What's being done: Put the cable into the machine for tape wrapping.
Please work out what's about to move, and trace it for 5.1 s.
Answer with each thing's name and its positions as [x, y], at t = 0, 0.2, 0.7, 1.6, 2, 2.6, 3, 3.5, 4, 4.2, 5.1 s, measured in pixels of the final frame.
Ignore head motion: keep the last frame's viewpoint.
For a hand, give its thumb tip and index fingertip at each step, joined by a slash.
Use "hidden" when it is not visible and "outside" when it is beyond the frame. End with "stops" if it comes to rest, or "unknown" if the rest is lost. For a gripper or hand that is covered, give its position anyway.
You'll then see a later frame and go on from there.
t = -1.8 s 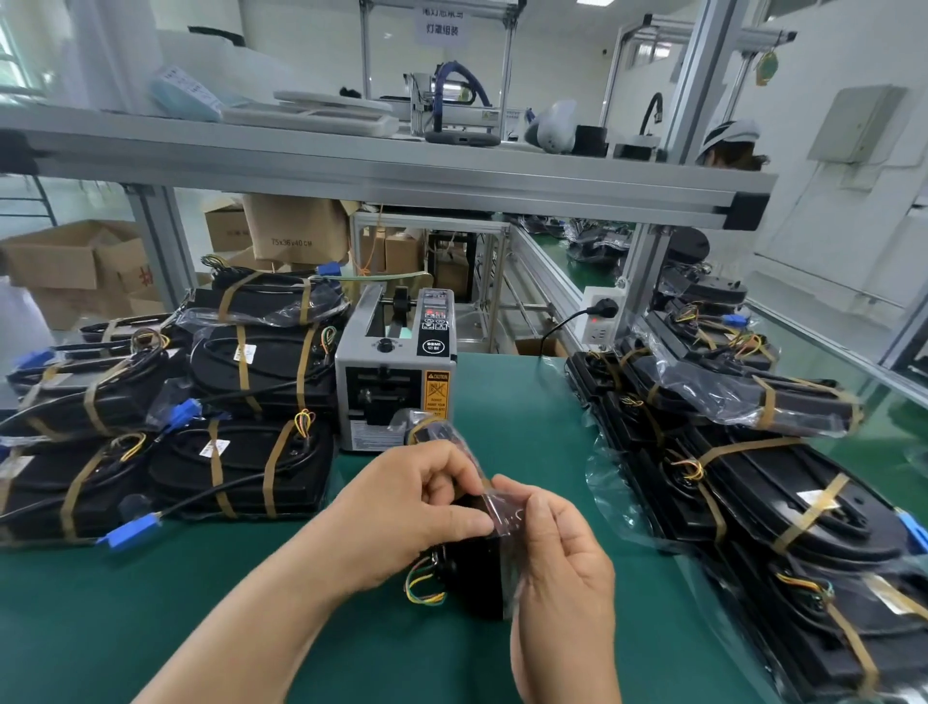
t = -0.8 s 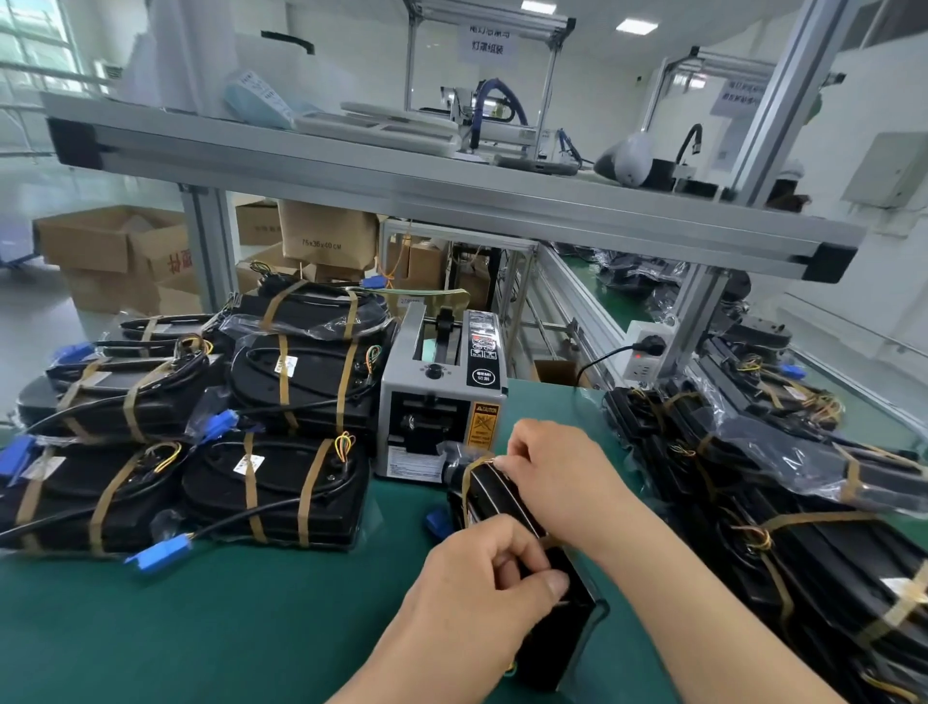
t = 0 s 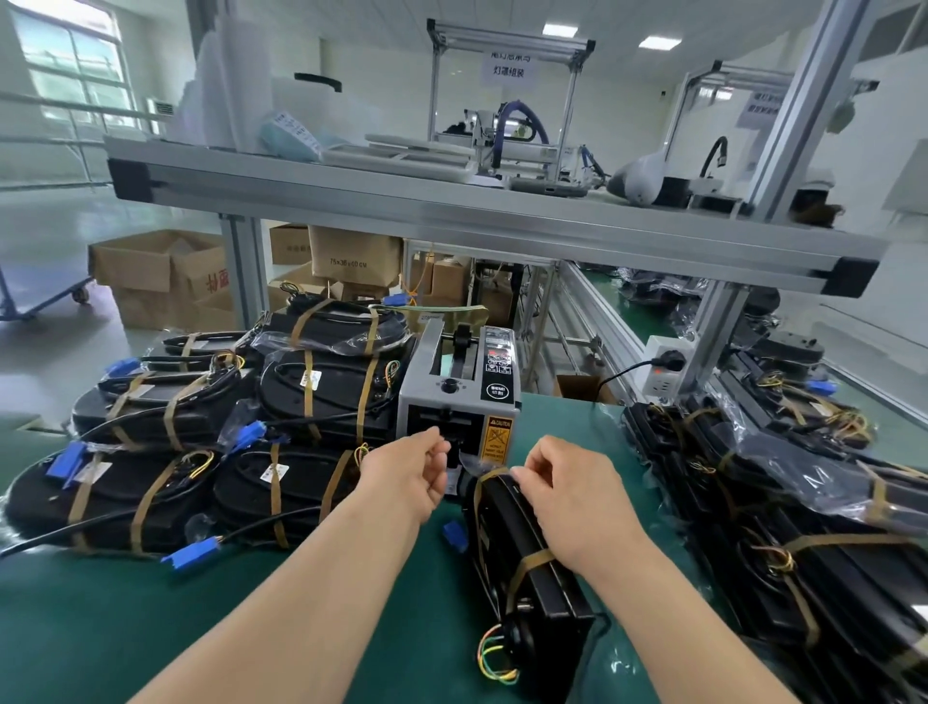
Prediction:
black lamp unit with taped cable and blue plug: [525, 581] [527, 581] [532, 584] [533, 587] [529, 589] [528, 589] [527, 591] [557, 628] outside outside outside
left hand: [439, 430]/[444, 442] [447, 426]/[444, 429] [506, 476]/[507, 486] [514, 474]/[507, 491] [510, 478]/[498, 495] [519, 482]/[490, 478] [491, 484]/[493, 476] [391, 512]/[391, 503] outside/[319, 643] [120, 687]/outside outside
right hand: [514, 461]/[532, 482] [515, 460]/[531, 482] [521, 461]/[533, 487] [517, 458]/[531, 487] [512, 460]/[523, 488] [513, 460]/[527, 487] [487, 466]/[527, 479] [564, 586]/[516, 535] outside/[413, 602] outside/[331, 640] [133, 489]/[110, 447]

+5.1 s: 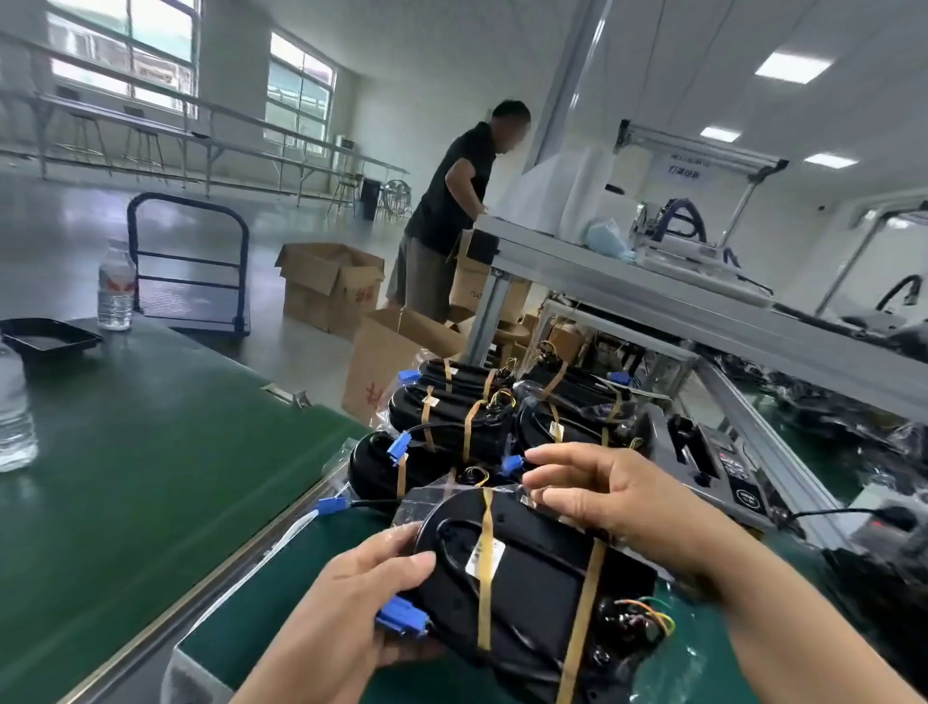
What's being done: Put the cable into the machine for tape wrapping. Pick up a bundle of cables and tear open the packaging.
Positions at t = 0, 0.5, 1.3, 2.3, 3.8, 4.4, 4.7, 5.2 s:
black lamp unit with taped cable and blue plug: [529, 595] [376, 572] [375, 555] stops
black lamp unit with taped cable and blue plug: outside outside outside outside [798, 662] [765, 680] [777, 685] [819, 650]
left hand: [436, 579]/[453, 543] [305, 522]/[315, 531] unknown
right hand: [539, 501]/[519, 461] [442, 588]/[452, 557] [512, 592]/[502, 565] outside [852, 655]/[868, 598] outside/[758, 604] outside/[778, 594] [784, 616]/[854, 579]

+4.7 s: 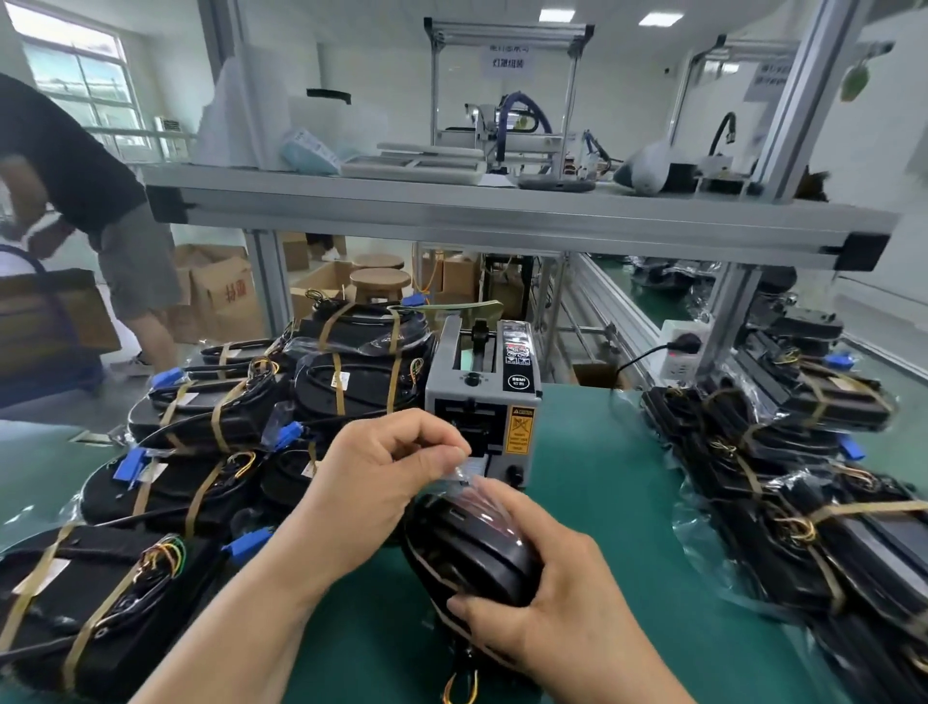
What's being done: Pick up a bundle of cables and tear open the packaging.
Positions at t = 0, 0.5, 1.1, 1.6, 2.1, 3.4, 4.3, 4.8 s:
black lamp unit with taped cable and blue plug: [473, 569] [537, 508] [531, 494] [518, 502] [516, 501] [512, 507] [524, 521] [542, 559]
left hand: [460, 451]/[471, 456] [467, 427]/[471, 433] [461, 407]/[458, 412] [507, 422]/[505, 442] [512, 429]/[508, 444] [500, 428]/[485, 428] [518, 519]/[520, 466] [560, 581]/[548, 482]
right hand: [453, 613]/[447, 486] [509, 491]/[539, 437] [505, 487]/[528, 431] [489, 506]/[501, 435] [486, 508]/[494, 437] [483, 514]/[490, 442] [570, 511]/[550, 454] [560, 576]/[541, 512]

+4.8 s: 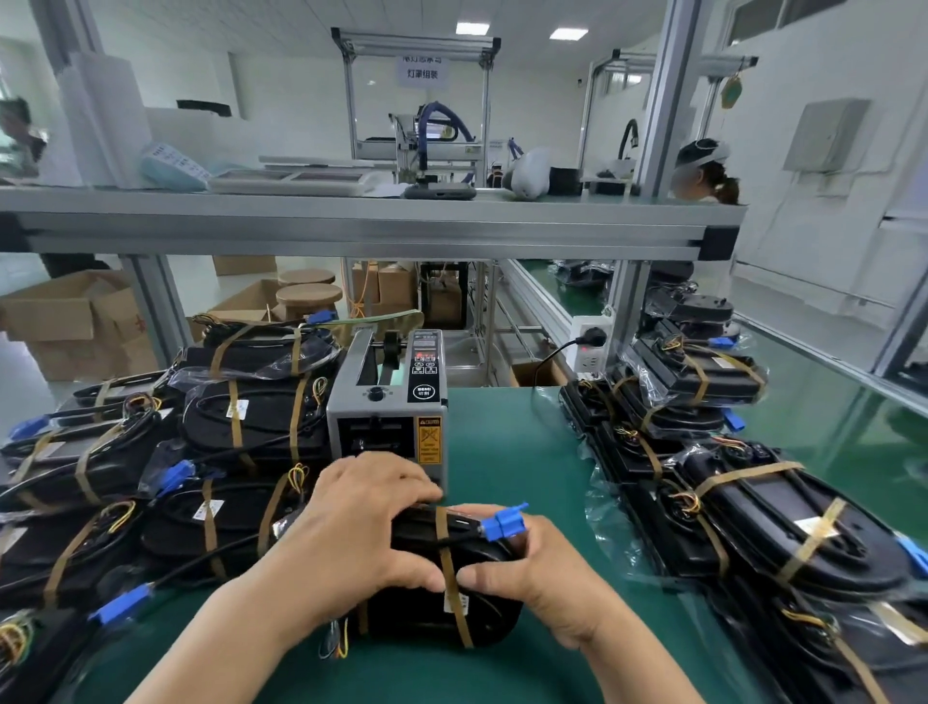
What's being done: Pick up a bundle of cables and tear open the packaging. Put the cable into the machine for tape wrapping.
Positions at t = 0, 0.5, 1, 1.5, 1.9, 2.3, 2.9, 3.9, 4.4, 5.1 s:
black lamp unit with taped cable and blue plug: [432, 573] [460, 545] [457, 544] [445, 548] [437, 548] [438, 547] [439, 547] [440, 545] [439, 544] [446, 559]
left hand: [455, 593]/[449, 491] [364, 447]/[372, 456] [373, 442]/[362, 447] [443, 524]/[447, 542] [462, 546]/[464, 558] [459, 542]/[461, 557] [461, 543]/[464, 556] [448, 530]/[438, 532] [467, 554]/[419, 544] [392, 513]/[395, 524]
right hand: [459, 586]/[445, 523] [480, 591]/[482, 520] [470, 594]/[479, 520] [452, 606]/[466, 532] [442, 615]/[460, 540] [445, 612]/[459, 540] [443, 613]/[462, 539] [442, 616]/[460, 537] [442, 620]/[461, 538] [388, 513]/[389, 492]

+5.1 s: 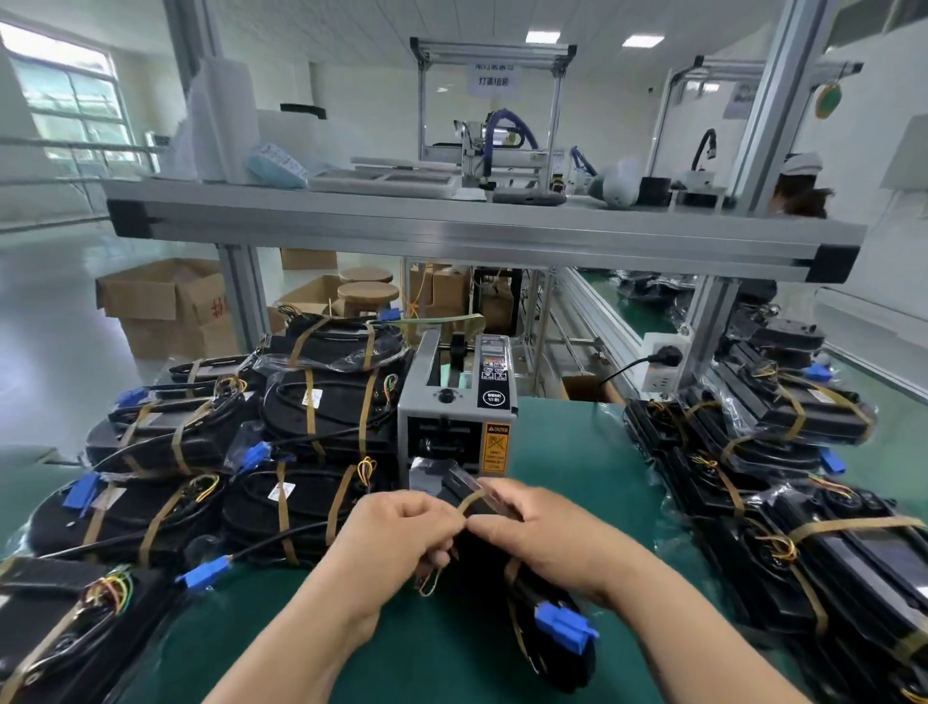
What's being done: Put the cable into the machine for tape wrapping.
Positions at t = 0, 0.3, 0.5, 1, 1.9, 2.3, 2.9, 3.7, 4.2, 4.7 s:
black lamp unit with taped cable and blue plug: [515, 573] [538, 571] [540, 571] [530, 572] [529, 576] [530, 576] [532, 577] [556, 581] [533, 521] [524, 519]
left hand: [462, 518]/[466, 530] [429, 444]/[436, 457] [437, 436]/[443, 452] [453, 443]/[446, 454] [501, 462]/[491, 472] [501, 461]/[491, 472] [503, 453]/[498, 468] [486, 465]/[505, 466] [441, 440]/[440, 447] [451, 427]/[455, 444]
right hand: [459, 518]/[457, 496] [513, 496]/[505, 507] [518, 498]/[511, 514] [504, 493]/[502, 504] [502, 497]/[504, 504] [505, 497]/[506, 506] [505, 496]/[504, 499] [479, 511]/[508, 510] [517, 518]/[541, 444] [552, 457]/[549, 475]

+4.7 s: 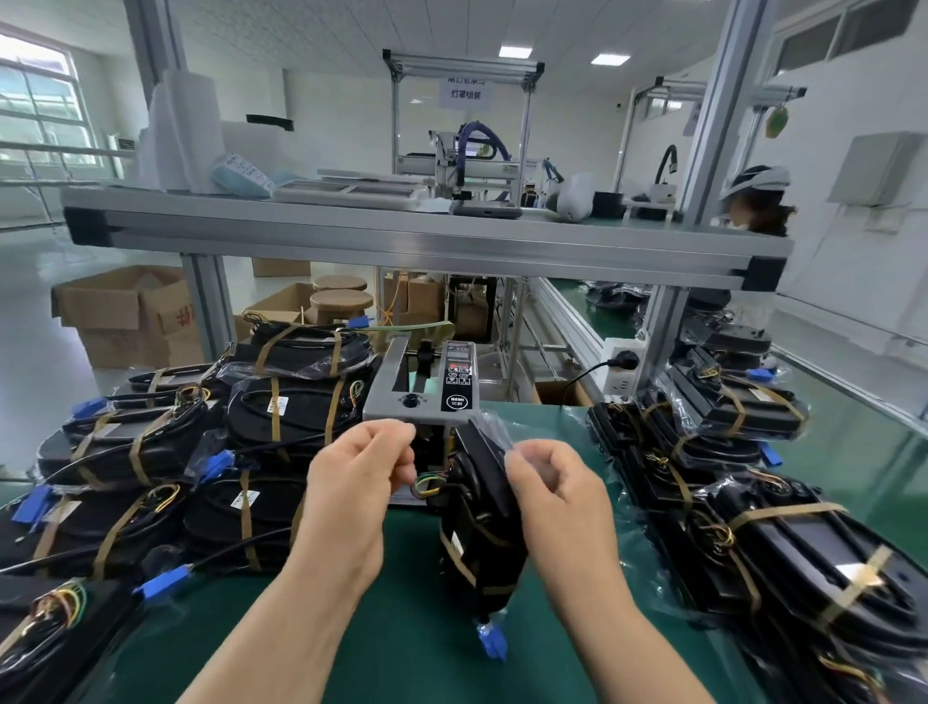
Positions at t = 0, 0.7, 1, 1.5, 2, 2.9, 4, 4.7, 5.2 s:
black lamp unit with taped cable and blue plug: [481, 515] [470, 521] [467, 522] [466, 522] [464, 524] [465, 540] [483, 587] [481, 558] [473, 563]
left hand: [412, 430]/[415, 446] [473, 452]/[465, 469] [466, 458]/[460, 469] [464, 457]/[462, 466] [459, 439]/[447, 447] [467, 516]/[458, 462] [511, 630]/[498, 525] [403, 465]/[403, 458] [402, 449]/[408, 461]
right hand: [508, 456]/[505, 473] [517, 450]/[477, 482] [517, 450]/[482, 485] [515, 453]/[469, 469] [510, 456]/[475, 487] [551, 500]/[507, 489] [538, 550]/[517, 521] [534, 532]/[531, 551] [524, 538]/[518, 559]

